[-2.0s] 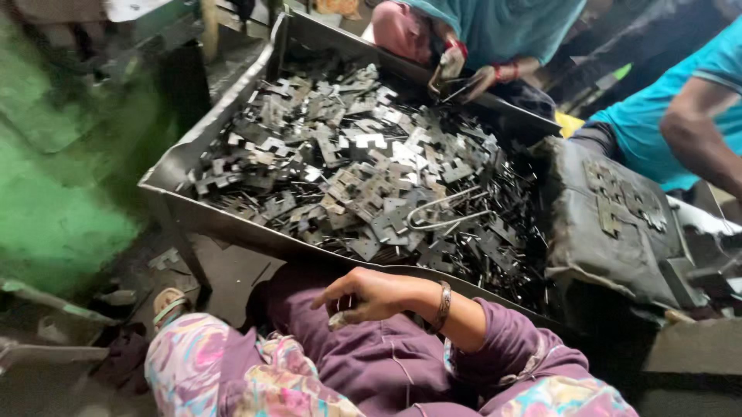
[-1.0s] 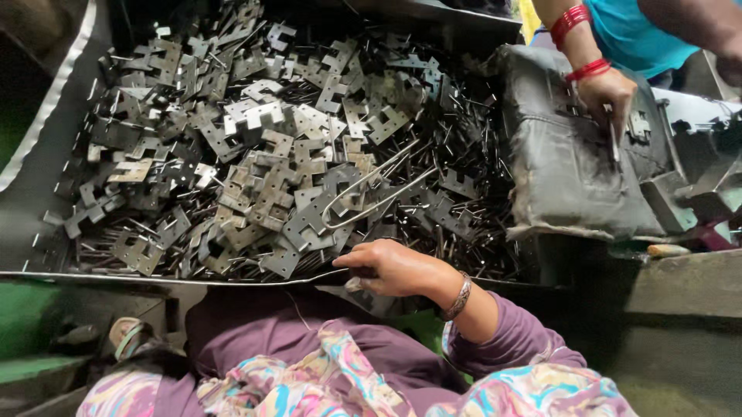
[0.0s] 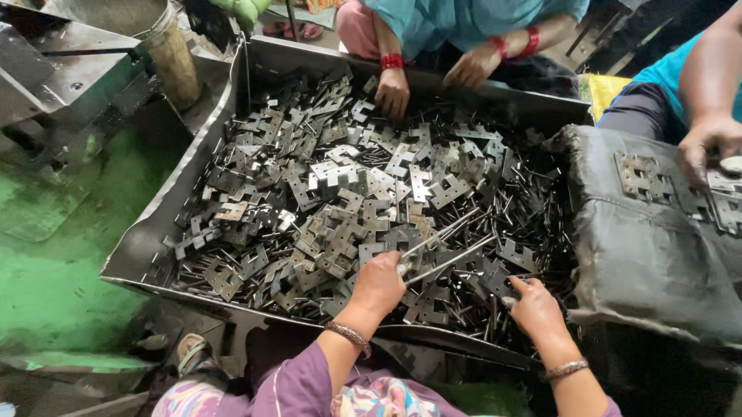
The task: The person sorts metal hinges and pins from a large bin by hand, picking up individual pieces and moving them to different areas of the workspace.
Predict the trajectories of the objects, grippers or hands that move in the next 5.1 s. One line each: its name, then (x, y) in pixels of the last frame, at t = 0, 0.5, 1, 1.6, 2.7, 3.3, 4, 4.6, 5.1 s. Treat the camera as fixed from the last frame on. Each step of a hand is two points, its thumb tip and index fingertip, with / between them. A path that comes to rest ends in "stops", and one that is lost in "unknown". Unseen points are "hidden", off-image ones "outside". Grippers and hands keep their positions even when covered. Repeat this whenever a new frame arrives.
U-shaped metal rod: (438, 249) (287, 229) (261, 239) stops
dark steel hinge leaf: (496, 278) (507, 292) (553, 273) (425, 284) (433, 300) (439, 285) (423, 281) (371, 299) (581, 240)
steel hinge leaf: hidden hidden hidden hidden (317, 280) (305, 275) (256, 283) (363, 295) (581, 240)
left hand: (398, 269)/(399, 254) (235, 253)/(244, 247) (365, 273)/(357, 240) (347, 268)/(354, 256) (319, 286)/(322, 265) (292, 297)/(292, 263) (246, 264)/(257, 248) (346, 286)/(362, 268) (322, 286)/(341, 253)
right hand: (510, 298)/(515, 272) (513, 294)/(503, 277) (551, 270)/(558, 254) (445, 287)/(424, 269) (444, 321)/(429, 287) (449, 296)/(438, 272) (432, 301)/(428, 269) (374, 339)/(376, 295) (590, 256)/(589, 232)

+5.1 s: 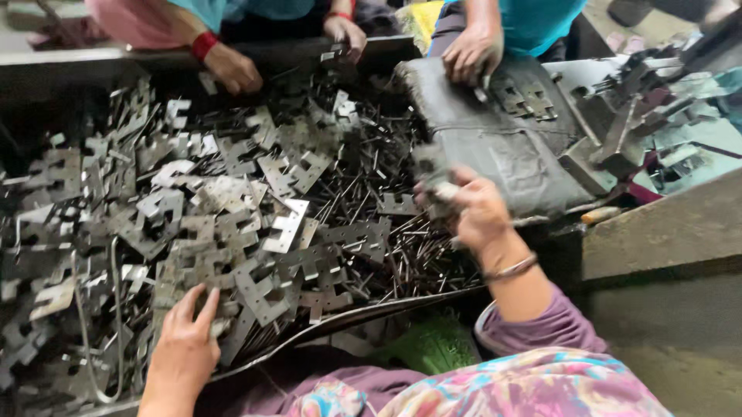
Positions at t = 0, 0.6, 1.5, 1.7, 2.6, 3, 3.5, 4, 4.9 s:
dark steel hinge leaf: (435, 180) (510, 163) hidden hidden hidden hidden hidden hidden hidden
steel hinge leaf: (435, 180) (510, 163) hidden hidden hidden hidden hidden hidden hidden
steel hinge leaf: hidden hidden (272, 328) (255, 318) (267, 347) (288, 298) (513, 146) (516, 160) (516, 160)
dark steel hinge leaf: hidden hidden hidden (375, 249) (368, 252) (295, 300) (513, 146) (516, 160) (516, 160)
steel hinge leaf: hidden hidden hidden hidden hidden hidden hidden (165, 297) (130, 382)
left hand: (210, 335)/(217, 289) (245, 301)/(233, 289) (270, 331)/(276, 318) (261, 314)/(258, 302) (256, 324)/(268, 294) (312, 315)/(296, 286) (249, 310)/(264, 278) (187, 287)/(179, 283) (164, 372)/(127, 326)
right hand: (448, 190)/(440, 168) (364, 237)/(351, 216) (360, 237)/(340, 216) (393, 247)/(365, 235) (375, 239)/(367, 220) (327, 311)/(298, 287) (507, 155)/(506, 127) (405, 210)/(396, 194) (394, 240)/(386, 234)

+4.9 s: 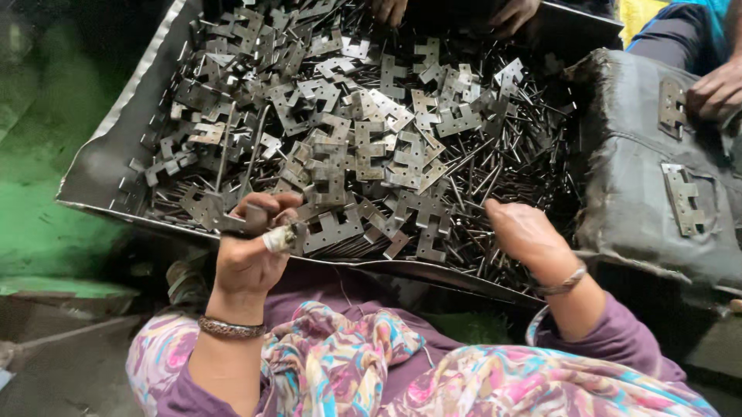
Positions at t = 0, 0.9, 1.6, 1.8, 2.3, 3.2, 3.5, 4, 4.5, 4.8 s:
steel hinge leaf: (261, 226) (571, 166) (682, 202) (682, 202) (682, 202) (682, 202) hidden hidden hidden hidden
shiny steel hinge leaf: hidden hidden (302, 178) (296, 178) (251, 174) (353, 218) (311, 218) (294, 228) (284, 228) (283, 230)
left hand: (286, 232)/(275, 179) (372, 208)/(353, 157) (332, 206)/(327, 171) (319, 204)/(314, 181) (217, 175)/(218, 169) (345, 226)/(358, 206) (337, 213)/(342, 199) (309, 208)/(315, 197) (300, 211)/(302, 201) (302, 216)/(300, 204)
right hand: (498, 222)/(492, 213) (569, 195)/(569, 173) (534, 155)/(528, 129) (536, 167)/(531, 164) (539, 162)/(540, 164) (556, 184)/(560, 175) (484, 189)/(504, 144) (454, 183)/(458, 167) (496, 161)/(495, 124) (470, 165)/(453, 147)

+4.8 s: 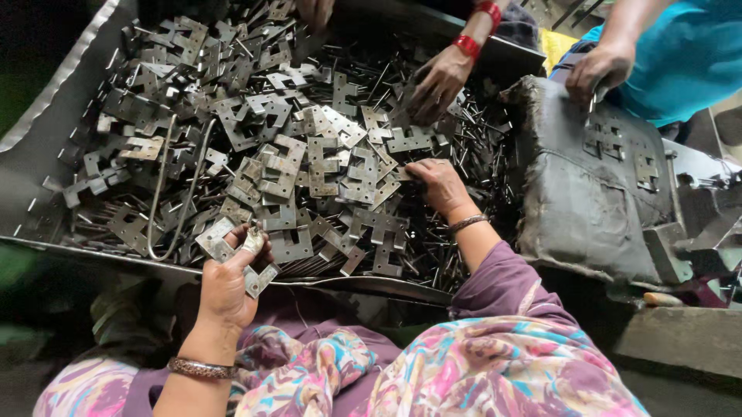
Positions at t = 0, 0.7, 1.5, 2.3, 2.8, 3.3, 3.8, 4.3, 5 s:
shiny steel hinge leaf: (235, 255) (241, 256) (572, 185) (599, 208) hidden hidden hidden hidden hidden
dark steel hinge leaf: (406, 173) (442, 175) (572, 185) (605, 213) hidden hidden hidden hidden hidden
steel hinge leaf: hidden hidden hidden (268, 171) (217, 200) (299, 243) (444, 195) (608, 210) (608, 210)
dark steel hinge leaf: hidden hidden hidden hidden hidden (407, 205) (444, 195) (608, 210) (608, 210)
shiny steel hinge leaf: hidden hidden hidden hidden hidden hidden hidden (289, 190) (176, 168)
left hand: (256, 240)/(254, 227) (255, 239)/(261, 224) (293, 210)/(287, 173) (279, 194)/(291, 176) (222, 214)/(205, 177) (288, 230)/(307, 209) (348, 238)/(327, 185) (290, 227)/(279, 182) (216, 202)/(195, 170)
right hand: (424, 183)/(407, 167) (449, 188)/(446, 173) (564, 201)/(574, 171) (410, 152)/(390, 130) (414, 169)/(415, 149) (408, 212)/(402, 195) (466, 212)/(459, 186) (554, 195)/(561, 172) (509, 171)/(525, 149)

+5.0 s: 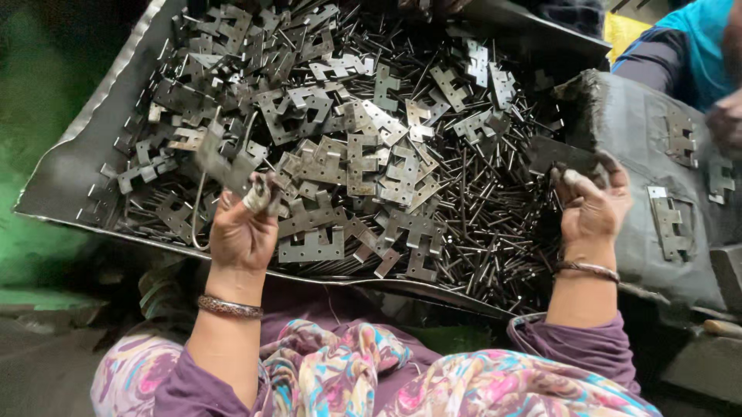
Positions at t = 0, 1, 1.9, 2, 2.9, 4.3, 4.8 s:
shiny steel hinge leaf: (228, 160) (258, 228) (364, 242) (397, 224) (656, 229) (656, 229) hidden
dark steel hinge leaf: (562, 156) (446, 144) (398, 252) (397, 224) (656, 229) (656, 229) hidden
steel hinge leaf: hidden hidden hidden hidden hidden (480, 179) (378, 221)
left hand: (258, 189)/(240, 156) (282, 208)/(280, 190) (395, 238)/(401, 221) (404, 243)/(400, 206) (285, 186)/(291, 177) (345, 159)/(355, 154) (355, 208)/(370, 189)
right hand: (560, 175)/(581, 152) (442, 152)/(446, 131) (401, 257)/(400, 221) (430, 244)/(428, 205) (447, 200)/(444, 164) (484, 186)/(487, 173) (413, 242)/(407, 206)

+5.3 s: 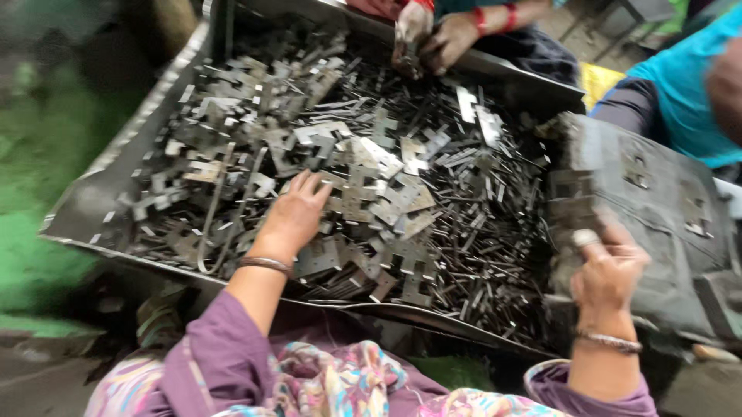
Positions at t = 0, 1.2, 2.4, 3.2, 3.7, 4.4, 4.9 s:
steel hinge leaf: (574, 208) (634, 250) hidden hidden hidden hidden hidden
steel hinge leaf: hidden (291, 204) (472, 225) (644, 255) (644, 255) hidden hidden
left hand: (313, 207)/(327, 176) (296, 208)/(306, 199) (401, 250)/(375, 201) (334, 219)/(328, 190) (302, 234)/(309, 214) (352, 263)/(352, 243) (352, 260)/(356, 250)
right hand: (576, 242)/(586, 214) (480, 183)/(480, 166) (487, 244)/(487, 218) (490, 261)/(497, 234) (487, 253)/(488, 230) (236, 246)/(235, 245) (210, 173)/(226, 181)

